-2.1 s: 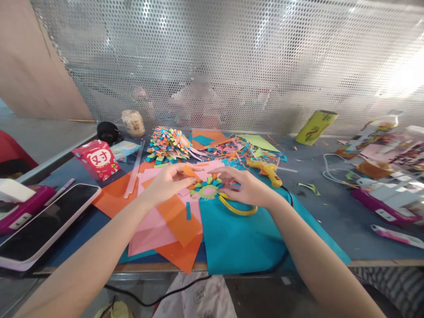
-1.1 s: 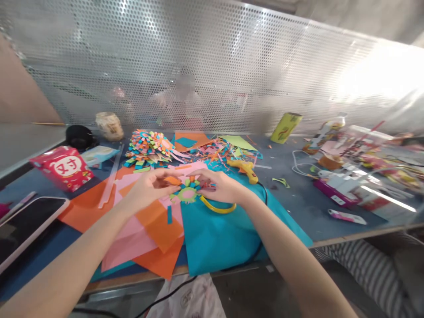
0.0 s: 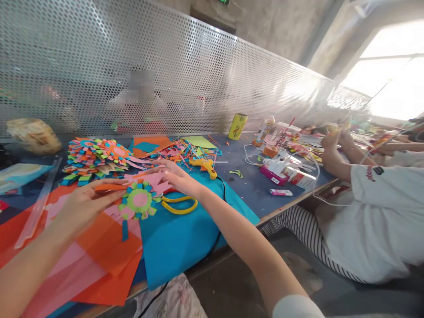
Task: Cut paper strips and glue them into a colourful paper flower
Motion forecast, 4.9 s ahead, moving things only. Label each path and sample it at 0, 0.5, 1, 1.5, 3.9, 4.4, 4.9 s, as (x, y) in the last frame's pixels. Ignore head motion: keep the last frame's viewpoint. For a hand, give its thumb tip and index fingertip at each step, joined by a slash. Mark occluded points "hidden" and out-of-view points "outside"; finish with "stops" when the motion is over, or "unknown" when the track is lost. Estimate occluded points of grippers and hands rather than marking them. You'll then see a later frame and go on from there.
green and pink paper flower: (140, 200) (136, 188) (142, 192) (138, 189) (139, 188) (139, 188) (143, 187)
orange paper strip: (109, 186) (99, 182) (106, 185) (103, 184) (104, 184) (105, 186) (109, 186)
left hand: (129, 192)/(124, 185) (122, 186)/(115, 179) (128, 193)/(122, 184) (125, 190)/(117, 182) (119, 189)/(117, 183) (122, 187)/(120, 183) (124, 189)/(123, 185)
right hand: (155, 173)/(150, 164) (149, 198)/(149, 187) (143, 200)/(154, 201) (146, 196)/(150, 194) (150, 191)/(153, 184) (151, 192)/(153, 185) (151, 189)/(154, 180)

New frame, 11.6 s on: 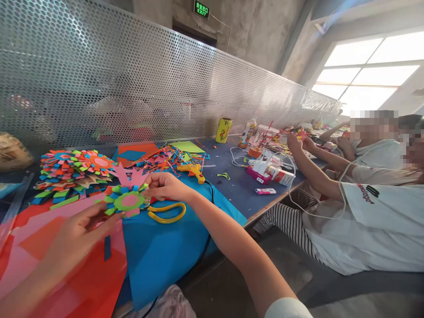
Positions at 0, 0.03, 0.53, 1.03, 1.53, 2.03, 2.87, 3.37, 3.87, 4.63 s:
green and pink paper flower: (129, 201) (129, 200) (117, 191) (126, 193) (128, 198) (128, 202) (124, 199) (119, 202) (138, 216) (116, 194)
left hand: (122, 214)/(119, 206) (121, 214)/(118, 206) (107, 205)/(105, 205) (116, 207)/(116, 207) (115, 207)/(115, 200) (118, 207)/(116, 208) (117, 208)/(109, 205) (105, 208)/(113, 206) (120, 228)/(136, 219) (100, 203)/(113, 197)
right hand: (140, 196)/(146, 189) (140, 197)/(146, 189) (146, 190)/(142, 197) (137, 197)/(136, 192) (137, 202)/(142, 199) (135, 197)/(141, 196) (132, 200)/(140, 198) (171, 174)/(168, 175) unknown

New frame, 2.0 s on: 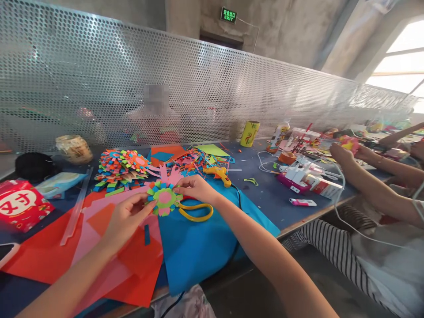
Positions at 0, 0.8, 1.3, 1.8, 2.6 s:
green and pink paper flower: (164, 197) (162, 194) (158, 196) (170, 211) (154, 189)
left hand: (157, 201)/(154, 202) (156, 202)/(149, 198) (147, 200)/(152, 199) (157, 220)/(169, 214) (142, 195)/(152, 191)
right hand: (171, 193)/(174, 193) (170, 196)/(174, 195) (199, 176)/(195, 176) unknown

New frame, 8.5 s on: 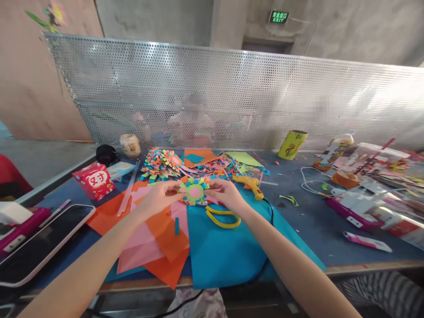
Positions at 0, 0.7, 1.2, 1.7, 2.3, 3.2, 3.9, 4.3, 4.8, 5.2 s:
green and pink paper flower: (195, 191) (192, 207) stops
yellow hot glue gun: (250, 184) (250, 184) (244, 180) (253, 161) (257, 162) (262, 161) (263, 163) (252, 165) (235, 168) (229, 169)
orange paper strip: (167, 200) (165, 197) (195, 195) (192, 200) (193, 211) (195, 226) stops
left hand: (187, 194)/(184, 190) (158, 197)/(162, 195) (191, 184)/(186, 185) (188, 189)/(182, 186) (191, 198)/(190, 199) (239, 168)/(235, 168) (228, 159)/(227, 154) (215, 157)/(212, 154) (185, 195)/(186, 191) (192, 217)/(186, 208)
right hand: (204, 192)/(205, 187) (219, 182)/(223, 182) (242, 184)/(253, 182) (247, 170)/(258, 165) (257, 170)/(261, 167) (255, 168)/(268, 166) (255, 170)/(268, 168) unknown

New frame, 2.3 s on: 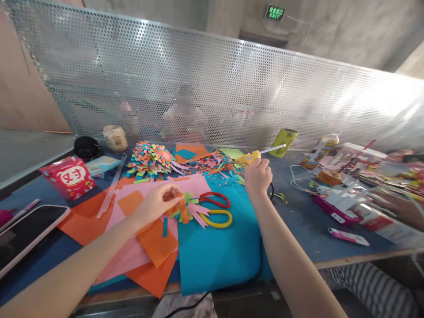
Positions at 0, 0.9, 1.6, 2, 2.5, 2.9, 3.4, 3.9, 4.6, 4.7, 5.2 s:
yellow hot glue gun: (250, 159) (256, 158) (257, 160) (246, 162) (229, 165) (222, 166) (216, 169) (214, 172) (198, 181) stops
orange paper strip: (184, 210) (186, 226) (186, 226) (186, 226) (186, 226) (186, 226) (179, 206) (172, 186) (167, 182) stops
left hand: (182, 197)/(180, 197) (233, 164)/(228, 165) (221, 155)/(220, 150) (208, 153)/(205, 150) (175, 194)/(177, 189) (183, 217)/(176, 208) (188, 225)/(190, 226) (172, 191)/(169, 190) (168, 187)/(166, 186) stops

